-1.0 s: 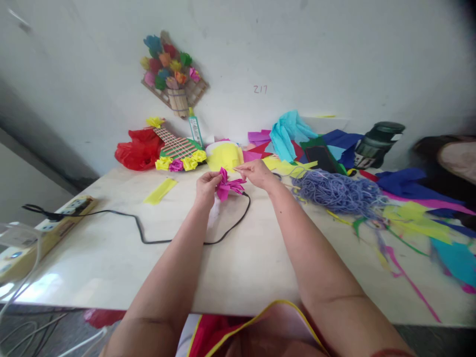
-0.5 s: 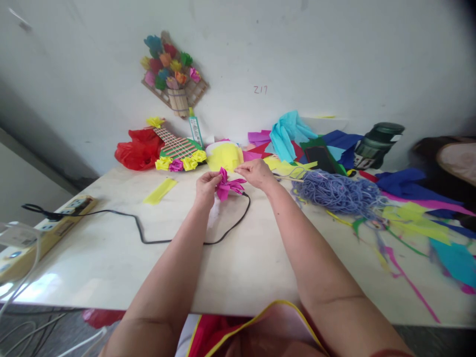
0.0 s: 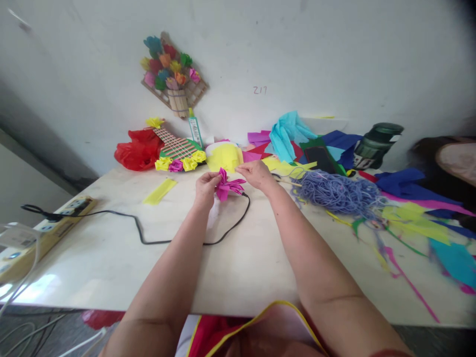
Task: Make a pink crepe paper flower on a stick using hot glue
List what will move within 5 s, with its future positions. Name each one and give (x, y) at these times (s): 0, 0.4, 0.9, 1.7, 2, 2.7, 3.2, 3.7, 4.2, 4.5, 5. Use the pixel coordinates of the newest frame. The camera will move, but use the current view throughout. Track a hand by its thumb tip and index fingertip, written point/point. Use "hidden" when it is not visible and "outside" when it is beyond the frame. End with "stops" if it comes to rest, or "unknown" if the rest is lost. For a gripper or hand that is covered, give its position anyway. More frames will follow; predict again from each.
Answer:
thin wooden stick: (266, 174) (267, 173) (266, 173) (267, 174) (267, 177) (263, 179) (264, 177) (266, 156) (255, 164) (246, 163) (240, 174)
right hand: (236, 169)/(236, 173) (237, 170)/(232, 173) (237, 169)/(233, 170) (237, 168)/(238, 174) (234, 169)/(241, 178) (237, 170)/(236, 174) (243, 162)/(249, 173) (257, 140)/(254, 152) (248, 164)/(250, 175) (241, 166)/(243, 173) (230, 172)/(236, 181)

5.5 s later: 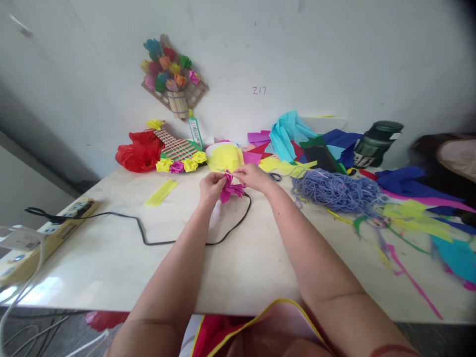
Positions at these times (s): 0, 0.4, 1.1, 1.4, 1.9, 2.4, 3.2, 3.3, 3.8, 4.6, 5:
right hand: (232, 174)/(237, 182) (235, 175)/(229, 176) stops

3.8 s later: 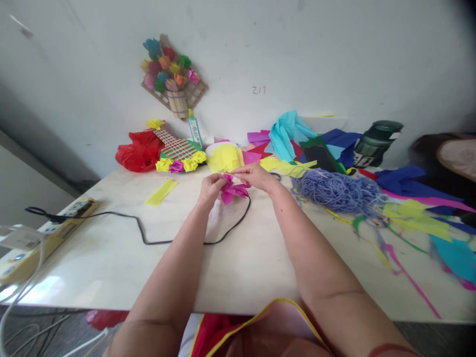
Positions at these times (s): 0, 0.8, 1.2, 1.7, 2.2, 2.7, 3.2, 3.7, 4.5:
right hand: (233, 175)/(228, 176) (236, 178)/(229, 174) (236, 179)/(227, 176) (234, 180)/(225, 179) (235, 181)/(226, 179) (232, 176)/(239, 186) (233, 177)/(232, 180) (234, 178)/(231, 178) (237, 179)/(236, 180)

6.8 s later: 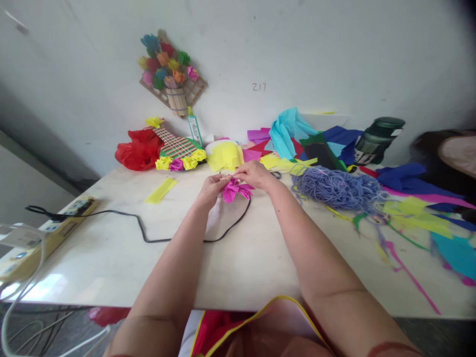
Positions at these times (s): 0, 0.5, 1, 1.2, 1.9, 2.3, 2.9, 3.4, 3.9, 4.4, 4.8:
thin wooden stick: (245, 174) (246, 173) (246, 173) (247, 173) (257, 170) stops

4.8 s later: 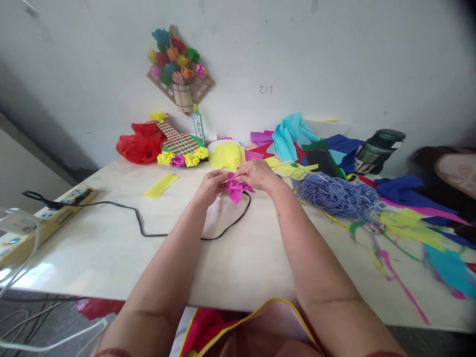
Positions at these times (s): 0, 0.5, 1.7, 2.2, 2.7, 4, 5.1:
left hand: (232, 174)/(231, 176) (231, 181)/(233, 184) (229, 179)/(231, 180) (229, 183)/(234, 166) (231, 182)/(234, 179) (237, 176)/(234, 184) (235, 176)/(237, 178)

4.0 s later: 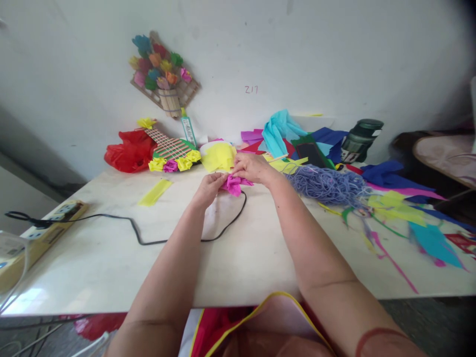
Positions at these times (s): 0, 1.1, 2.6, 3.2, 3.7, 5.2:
pink crepe paper flower: (234, 183) (234, 183) (226, 181) (226, 180) (225, 180) (222, 181)
left hand: (231, 175)/(229, 184) (229, 176)/(231, 178) (228, 178)/(225, 175) (228, 177)/(223, 175) stops
right hand: (234, 175)/(233, 175) (235, 174)/(235, 173) (229, 170)/(225, 167) (230, 172)/(230, 175) stops

